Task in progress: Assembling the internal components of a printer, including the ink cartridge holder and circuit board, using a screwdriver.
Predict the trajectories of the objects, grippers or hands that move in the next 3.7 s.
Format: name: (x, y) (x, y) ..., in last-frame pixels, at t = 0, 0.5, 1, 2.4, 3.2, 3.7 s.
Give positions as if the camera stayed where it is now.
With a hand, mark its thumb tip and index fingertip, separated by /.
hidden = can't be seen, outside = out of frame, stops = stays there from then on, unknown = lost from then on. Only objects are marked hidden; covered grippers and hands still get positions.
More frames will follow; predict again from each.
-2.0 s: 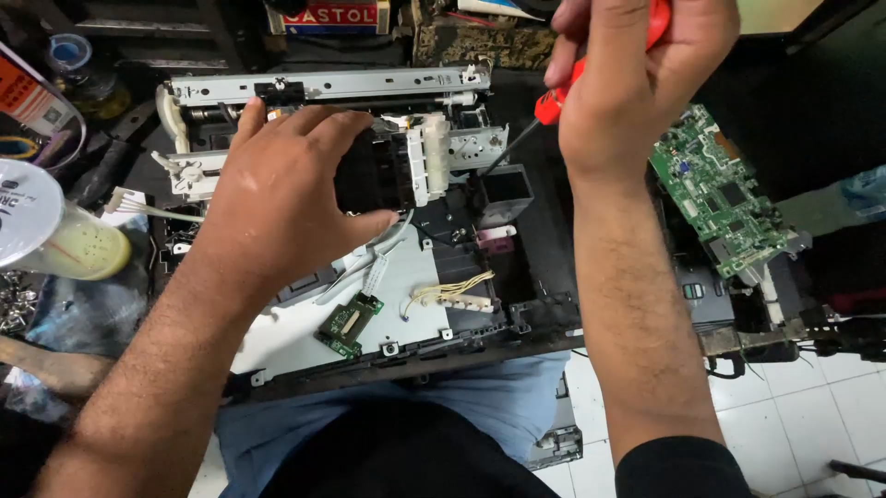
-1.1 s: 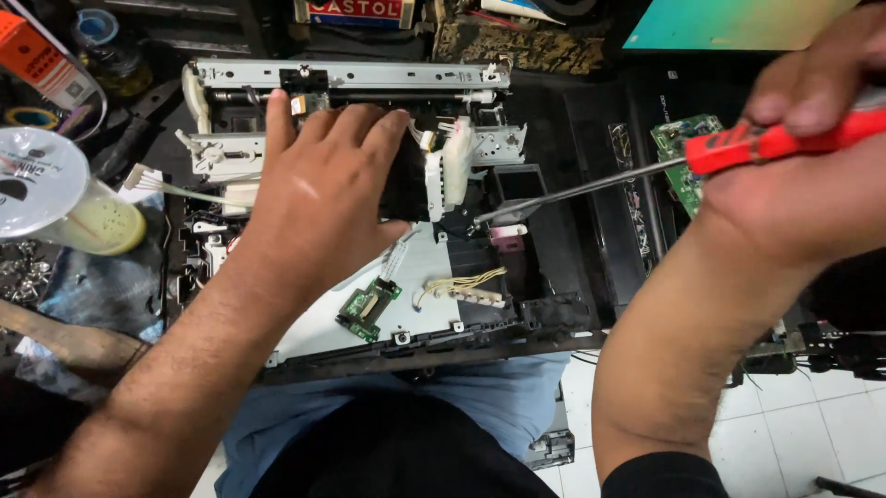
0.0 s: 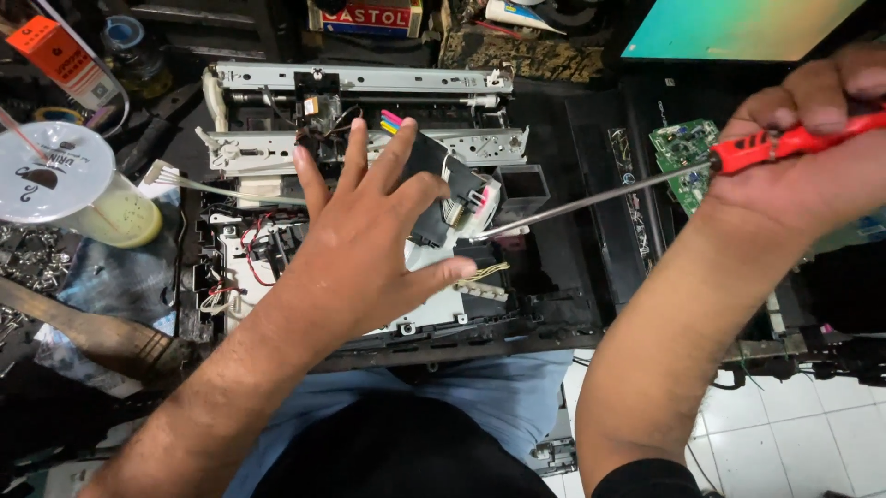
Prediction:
red-handled screwdriver: (720, 158) (683, 145) (687, 232) (575, 185) (543, 211) (640, 240)
black ink cartridge holder with colored tabs: (436, 183) (442, 188) (449, 185) (447, 185) (427, 161) (439, 157)
small silver screw: (461, 242) (450, 229) (465, 219) hidden hidden hidden
left hand: (468, 271)/(442, 204) (465, 245)/(454, 229) (454, 227)/(461, 226) (476, 247)/(459, 173) (455, 206)/(424, 106) (465, 206)/(455, 105)
right hand: outside/(865, 88) (879, 56)/(844, 46) (650, 173)/(643, 144) (527, 180)/(532, 173) (510, 217)/(508, 206) (642, 145)/(619, 146)

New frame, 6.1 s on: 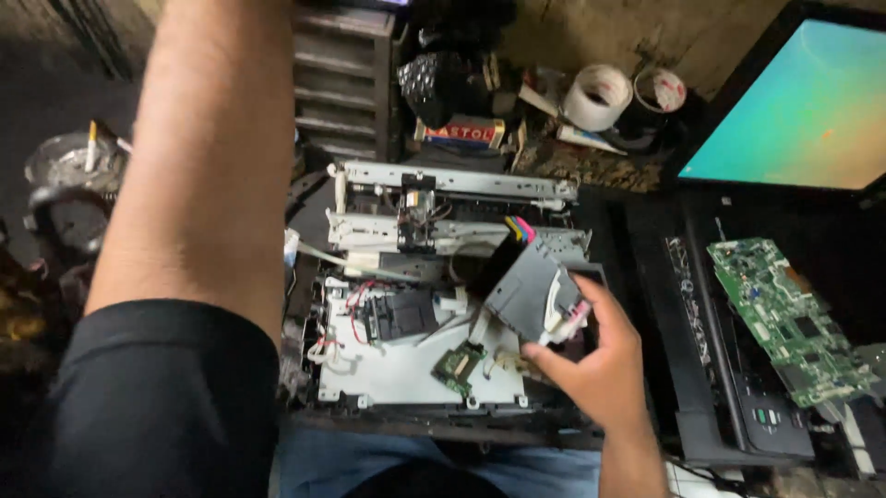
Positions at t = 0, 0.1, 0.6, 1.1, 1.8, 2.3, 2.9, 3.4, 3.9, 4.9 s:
black ink cartridge holder with colored tabs: (529, 286) (532, 282) (530, 288) (529, 288) (525, 290) (524, 288) (593, 241) (608, 239) (585, 254) (631, 281)
right hand: (530, 343)/(571, 276) (530, 343)/(575, 277) (528, 346)/(573, 278) (526, 348)/(572, 277) (525, 349)/(569, 279) (522, 347)/(565, 278) (622, 277)/(619, 262) (587, 298)/(610, 269) (541, 335)/(625, 266) (636, 319)/(653, 271)

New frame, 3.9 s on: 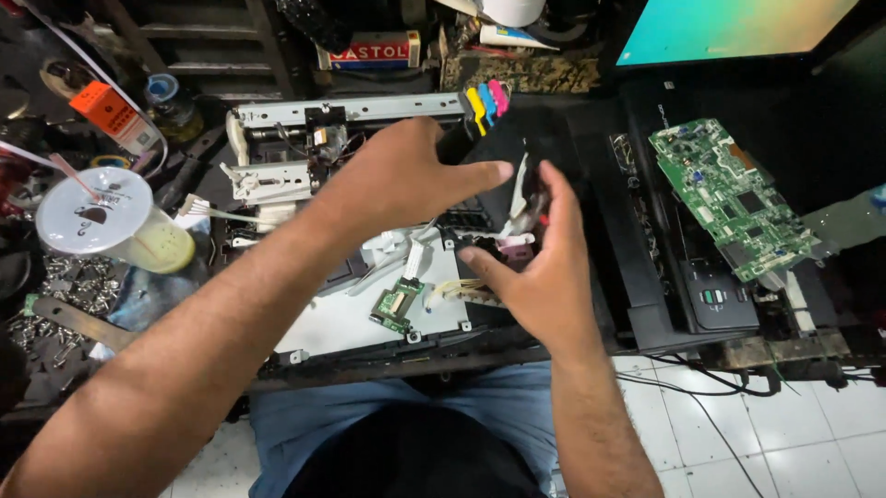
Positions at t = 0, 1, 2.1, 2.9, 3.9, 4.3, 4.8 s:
black ink cartridge holder with colored tabs: (496, 159) (560, 184) (550, 182) (502, 193) (439, 176) (444, 176) (428, 171)
left hand: (507, 180)/(440, 157) (476, 203)/(476, 208) (504, 198)/(492, 216) (450, 210)/(443, 225) (459, 190)/(406, 146) (462, 194)/(406, 136) (437, 178)/(399, 141)
right hand: (462, 256)/(543, 166) (570, 224)/(582, 169) (538, 229)/(560, 168) (469, 257)/(528, 144) (502, 213)/(492, 177) (504, 212)/(493, 175) (501, 204)/(505, 179)

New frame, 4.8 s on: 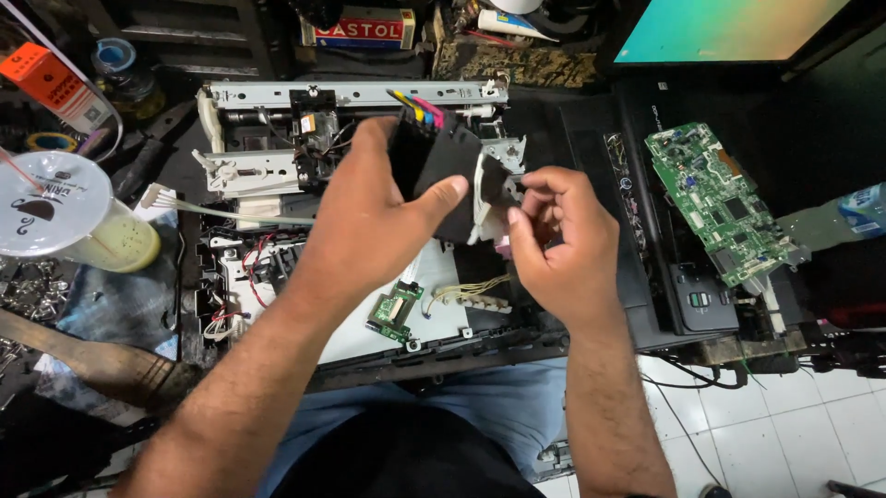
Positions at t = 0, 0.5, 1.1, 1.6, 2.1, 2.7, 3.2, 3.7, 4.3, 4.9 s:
black ink cartridge holder with colored tabs: (443, 173) (429, 175) (432, 168) (428, 157) (428, 152) (452, 159) (443, 177) (478, 196) (481, 181) (496, 182)
left hand: (457, 183)/(410, 137) (433, 180)/(415, 137) (396, 171)/(400, 134) (375, 162)/(371, 155) (364, 166)/(354, 168) (393, 193)/(396, 172) (466, 217)/(439, 40) (498, 263)/(489, 139) (510, 232)/(466, 127) (529, 223)/(469, 137)
right hand: (518, 210)/(526, 184) (508, 233)/(512, 203) (520, 217)/(530, 177) (507, 227)/(523, 191) (501, 242)/(525, 220) (470, 225)/(524, 136) (464, 238)/(498, 155) (474, 258)/(503, 163) (581, 298)/(585, 278) (571, 290)/(562, 258)

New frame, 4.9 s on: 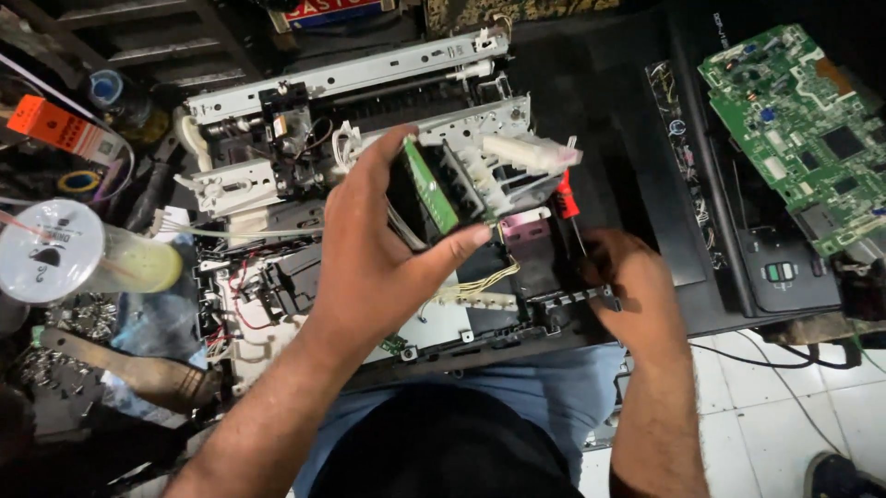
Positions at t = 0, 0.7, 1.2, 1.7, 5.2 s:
red-handled screwdriver: (570, 212) (731, 204) (751, 248) (784, 79) (639, 86)
black ink cartridge holder with colored tabs: (443, 187) (427, 223) (420, 229) (422, 233) (412, 232)
small silver screw: (445, 212) (445, 212) (445, 212) (445, 212) (424, 220)
left hand: (485, 236)/(408, 133) (463, 270)/(382, 177) (454, 271)/(367, 181) (453, 275)/(379, 185) (446, 274)/(374, 179)
right hand: (595, 277)/(582, 239) (746, 334)/(728, 267) outside outside outside

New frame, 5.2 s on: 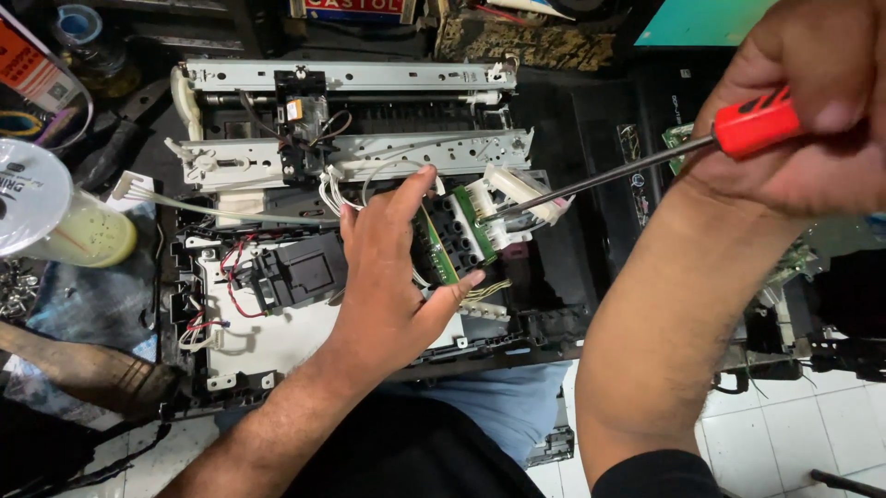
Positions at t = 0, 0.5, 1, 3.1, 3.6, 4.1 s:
red-handled screwdriver: (720, 137) (721, 131) (724, 139) hidden (779, 168) (807, 226)
black ink cartridge holder with colored tabs: (454, 232) (452, 232) (452, 235) (455, 215) (443, 199) (444, 197)
small silver screw: (480, 221) (480, 221) (478, 224) hidden (486, 265) (474, 255)
left hand: (476, 276)/(429, 177) (477, 276)/(431, 177) (475, 276)/(428, 176) (459, 262)/(464, 181) (493, 287)/(487, 258) (471, 266)/(473, 268)

